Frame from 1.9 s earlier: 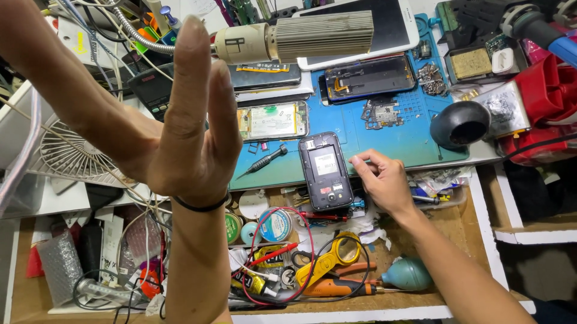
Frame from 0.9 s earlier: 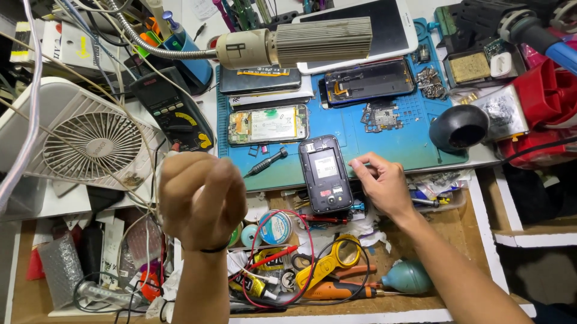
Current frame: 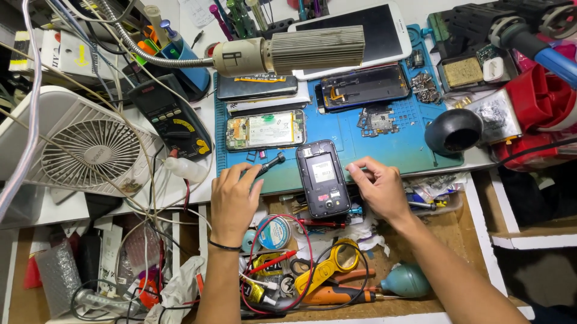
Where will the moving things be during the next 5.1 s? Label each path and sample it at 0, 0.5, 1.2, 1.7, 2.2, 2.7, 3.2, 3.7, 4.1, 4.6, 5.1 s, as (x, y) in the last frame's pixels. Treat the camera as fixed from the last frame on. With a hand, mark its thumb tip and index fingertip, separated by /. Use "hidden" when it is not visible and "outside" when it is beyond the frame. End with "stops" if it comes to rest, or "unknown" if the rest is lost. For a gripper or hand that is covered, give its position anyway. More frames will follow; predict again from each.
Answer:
black precision screwdriver with silver cap: (265, 167) (265, 167) (265, 167) (267, 167) (252, 166) (293, 137) (302, 141) (306, 144) (307, 146) (310, 154) (319, 147)
left hand: (261, 180)/(260, 167) (260, 180)/(262, 166) (260, 179)/(262, 167) (264, 173)/(263, 165) (251, 171)/(247, 160) (305, 141)/(285, 122) (308, 141)/(300, 122) (309, 143)/(311, 142) (301, 147)/(302, 148) (299, 144)/(301, 147) (308, 139)/(309, 143)
right hand: (352, 168)/(346, 176) (352, 168)/(346, 175) (352, 169)/(346, 176) (352, 168)/(346, 176) (351, 167)/(345, 175) (350, 170)/(341, 174) (350, 173)/(333, 173) (344, 175)/(328, 174) (345, 175)/(328, 174) (344, 177)/(327, 171) (343, 176)/(324, 171)

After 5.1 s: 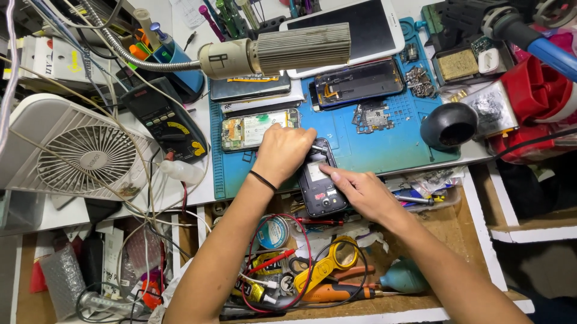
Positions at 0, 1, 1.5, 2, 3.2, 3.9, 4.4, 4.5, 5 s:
black precision screwdriver with silver cap: (312, 147) (332, 130) (338, 121) (277, 127) hidden hidden hidden hidden hidden
left hand: (303, 138)/(305, 142) (320, 130)/(323, 128) (330, 124)/(331, 124) (284, 127)/(274, 110) (305, 135)/(298, 129) (305, 138)/(311, 115) (303, 140)/(314, 113) (302, 138)/(309, 112) (289, 133)/(292, 107)

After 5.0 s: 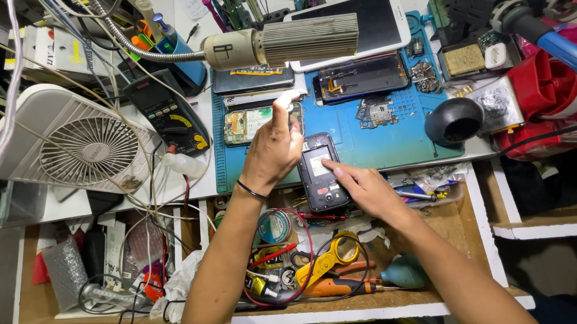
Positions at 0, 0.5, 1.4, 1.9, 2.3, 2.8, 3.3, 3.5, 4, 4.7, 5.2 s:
black precision screwdriver with silver cap: hidden (307, 140) (312, 141) (309, 133) (313, 126) (341, 122) (338, 119) (332, 119) (277, 116) (314, 122) (321, 124)
left hand: (292, 127)/(296, 100) (296, 141)/(298, 144) (296, 142)/(302, 141) (294, 139)/(299, 136) (308, 132)/(308, 126) (333, 127)/(333, 123) (333, 128)/(330, 127) (331, 129)/(327, 125) (286, 117)/(284, 102) (321, 116)/(318, 114) (336, 121)/(330, 117)

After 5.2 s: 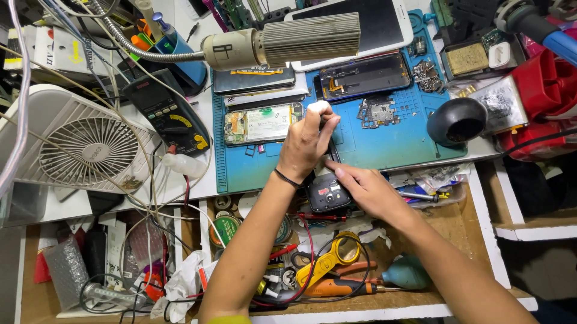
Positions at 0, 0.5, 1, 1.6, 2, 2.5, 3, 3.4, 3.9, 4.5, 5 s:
black precision screwdriver with silver cap: (322, 124) hidden hidden hidden hidden (327, 121) (325, 119) (329, 119) (333, 130) (333, 129) (340, 131)
left hand: (337, 120)/(331, 117) (331, 127)/(329, 113) (337, 120)/(333, 104) (336, 127)/(338, 104) (333, 127)/(341, 113) (335, 124)/(333, 105) (330, 124)/(331, 104) (324, 125)/(334, 104) (321, 130)/(323, 135) (319, 132)/(322, 136) (326, 130)/(328, 134)

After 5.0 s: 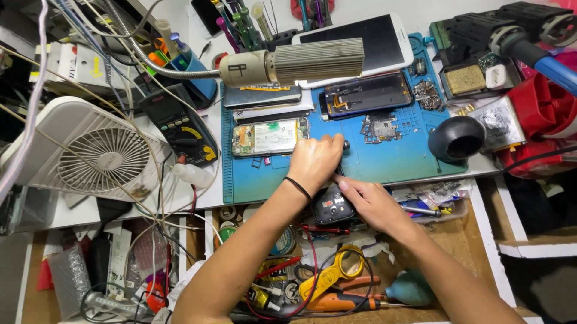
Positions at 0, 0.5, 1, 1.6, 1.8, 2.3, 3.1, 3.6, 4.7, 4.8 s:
black precision screwdriver with silver cap: (344, 146) (339, 130) (352, 128) (339, 130) (322, 128) (307, 136) (326, 153) (328, 156) hidden hidden
left hand: (331, 145)/(333, 149) (334, 136)/(330, 134) (340, 133)/(341, 133) (334, 134)/(333, 130) (323, 134)/(323, 131) (317, 134)/(312, 116) (336, 146)/(329, 141) (340, 154)/(334, 147) (347, 177)/(360, 159) (348, 165)/(356, 153)
right hand: (343, 182)/(329, 179) (342, 181)/(327, 174) (342, 180)/(329, 178) (343, 181)/(328, 175) (345, 183)/(330, 177) (346, 183)/(329, 176) (344, 183)/(330, 179) (345, 185)/(331, 184) (344, 184)/(352, 205) (342, 182)/(350, 208)

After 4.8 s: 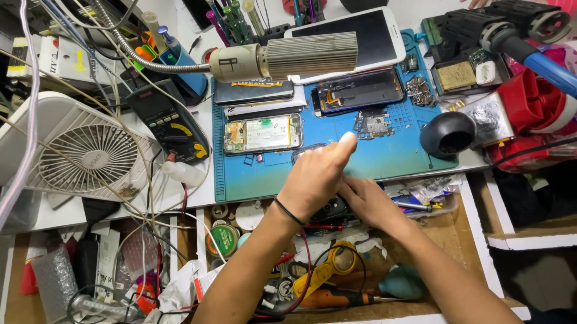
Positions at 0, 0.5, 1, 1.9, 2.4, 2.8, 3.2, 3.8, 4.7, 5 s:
left hand: (341, 161)/(348, 149) (337, 157)/(338, 147) (335, 157)/(346, 144) (322, 159)/(341, 147) (322, 160)/(343, 144) (327, 163)/(339, 143) (327, 161)/(344, 143) (350, 165)/(338, 160) (341, 148)/(325, 142) (334, 150)/(331, 138)
right hand: (335, 178)/(343, 204) (335, 177)/(327, 186) (351, 178)/(341, 165) (407, 146)/(535, 113) (378, 195)/(394, 128) (298, 184)/(283, 129) (486, 76)/(369, 34) (325, 162)/(287, 144) (341, 187)/(329, 186) (344, 189)/(329, 178)

